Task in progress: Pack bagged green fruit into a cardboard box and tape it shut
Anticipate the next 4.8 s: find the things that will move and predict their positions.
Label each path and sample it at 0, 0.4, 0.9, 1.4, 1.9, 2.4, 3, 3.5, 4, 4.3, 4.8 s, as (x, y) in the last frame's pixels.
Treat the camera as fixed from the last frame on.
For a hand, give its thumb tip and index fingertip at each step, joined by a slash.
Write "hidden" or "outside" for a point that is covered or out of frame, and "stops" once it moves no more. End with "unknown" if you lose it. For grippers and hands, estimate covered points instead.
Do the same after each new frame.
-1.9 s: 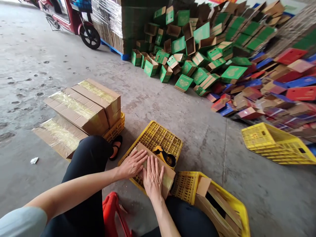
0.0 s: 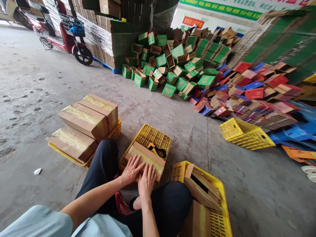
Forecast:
left hand: (139, 174)/(145, 163) (133, 172)/(139, 158) (131, 168)/(139, 156) (132, 167)/(138, 156) (132, 163)/(137, 155) (142, 158)/(142, 151) (136, 155)/(139, 147) (136, 156)/(137, 147) (135, 154)/(132, 145) (135, 152)/(135, 149) (141, 168)/(145, 160)
right hand: (144, 174)/(148, 165) (144, 173)/(146, 164) (143, 174)/(143, 162) (148, 178)/(149, 167) (155, 182)/(155, 169) (156, 166)/(160, 164) (139, 159)/(141, 152) (157, 170)/(161, 164) (159, 170)/(165, 167) (163, 171)/(165, 167) (145, 172)/(149, 165)

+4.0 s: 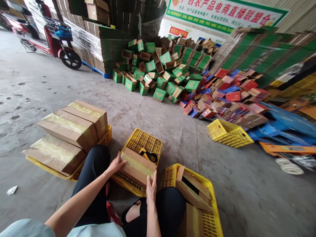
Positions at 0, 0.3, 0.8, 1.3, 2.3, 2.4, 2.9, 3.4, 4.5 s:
left hand: (125, 160)/(122, 151) (124, 158)/(125, 155) (131, 174)/(136, 166) (134, 171)/(137, 165) (134, 163)/(130, 155) (135, 161)/(131, 156) (137, 175)/(135, 163) (128, 171)/(131, 164) (136, 174)/(135, 164)
right hand: (150, 175)/(156, 171) (153, 175)/(156, 170) (135, 178)/(139, 170) (137, 173)/(139, 165) (141, 174)/(148, 169) (141, 174)/(148, 169) (141, 176)/(146, 169) (137, 179)/(141, 171) (146, 175)/(152, 170)

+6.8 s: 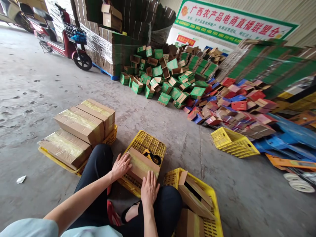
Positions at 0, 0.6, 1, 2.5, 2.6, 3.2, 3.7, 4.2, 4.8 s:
taped brown cardboard box: (141, 166) (141, 166) (141, 166) (143, 165) (143, 166) (153, 173) (153, 179) (152, 179) (153, 187)
left hand: (130, 164)/(132, 158) (134, 164)/(137, 158) (134, 163)/(136, 156) (142, 159)/(143, 151) (148, 167)/(148, 156) (162, 193)/(161, 175) (156, 189)/(158, 170) (151, 174)/(151, 157) (147, 170)/(145, 178)
right hand: (145, 177)/(148, 170) (136, 166)/(137, 159) (150, 171)/(154, 165) unknown

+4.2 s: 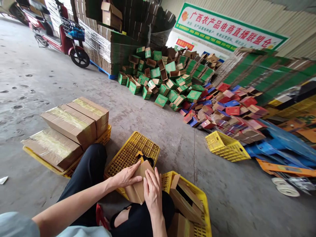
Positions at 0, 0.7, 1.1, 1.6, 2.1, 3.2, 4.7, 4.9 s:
taped brown cardboard box: (141, 182) (143, 190) (142, 188) (130, 175) (129, 173) (128, 177) stops
left hand: (141, 177)/(143, 159) (138, 172)/(136, 180) (130, 166)/(126, 168) (115, 166)/(116, 160) (123, 178)/(125, 164) (119, 202)/(126, 180) (118, 181)/(119, 167) (120, 178)/(120, 164)
right hand: (145, 179)/(144, 170) (147, 190)/(150, 177) (147, 195)/(160, 187) (141, 185)/(147, 178) (128, 178)/(135, 171) (128, 182)/(133, 174) (140, 186)/(144, 180) (143, 182)/(146, 178)

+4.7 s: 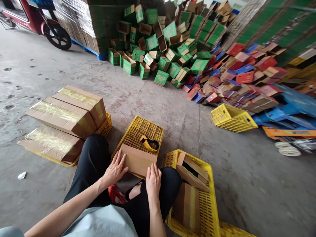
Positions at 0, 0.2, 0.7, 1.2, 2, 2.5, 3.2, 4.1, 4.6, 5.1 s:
taped brown cardboard box: (138, 161) (137, 161) (137, 163) (137, 163) (137, 162) (136, 163) (137, 162) (137, 162) (132, 153) (145, 163)
left hand: (126, 167)/(125, 154) (127, 164)/(125, 152) (128, 164)/(125, 151) (133, 173)/(132, 158) (127, 167)/(125, 154) (123, 168)/(121, 155) (121, 168)/(119, 154) (121, 158)/(120, 152) (138, 174)/(136, 148) (155, 199)/(156, 167)
right hand: (148, 169)/(151, 163) (151, 165)/(153, 160) (145, 174)/(152, 167) (141, 172)/(147, 164) (143, 171)/(146, 163) (134, 170)/(139, 162) (122, 164)/(122, 155) (151, 165)/(158, 161) (146, 162)/(144, 153) unknown

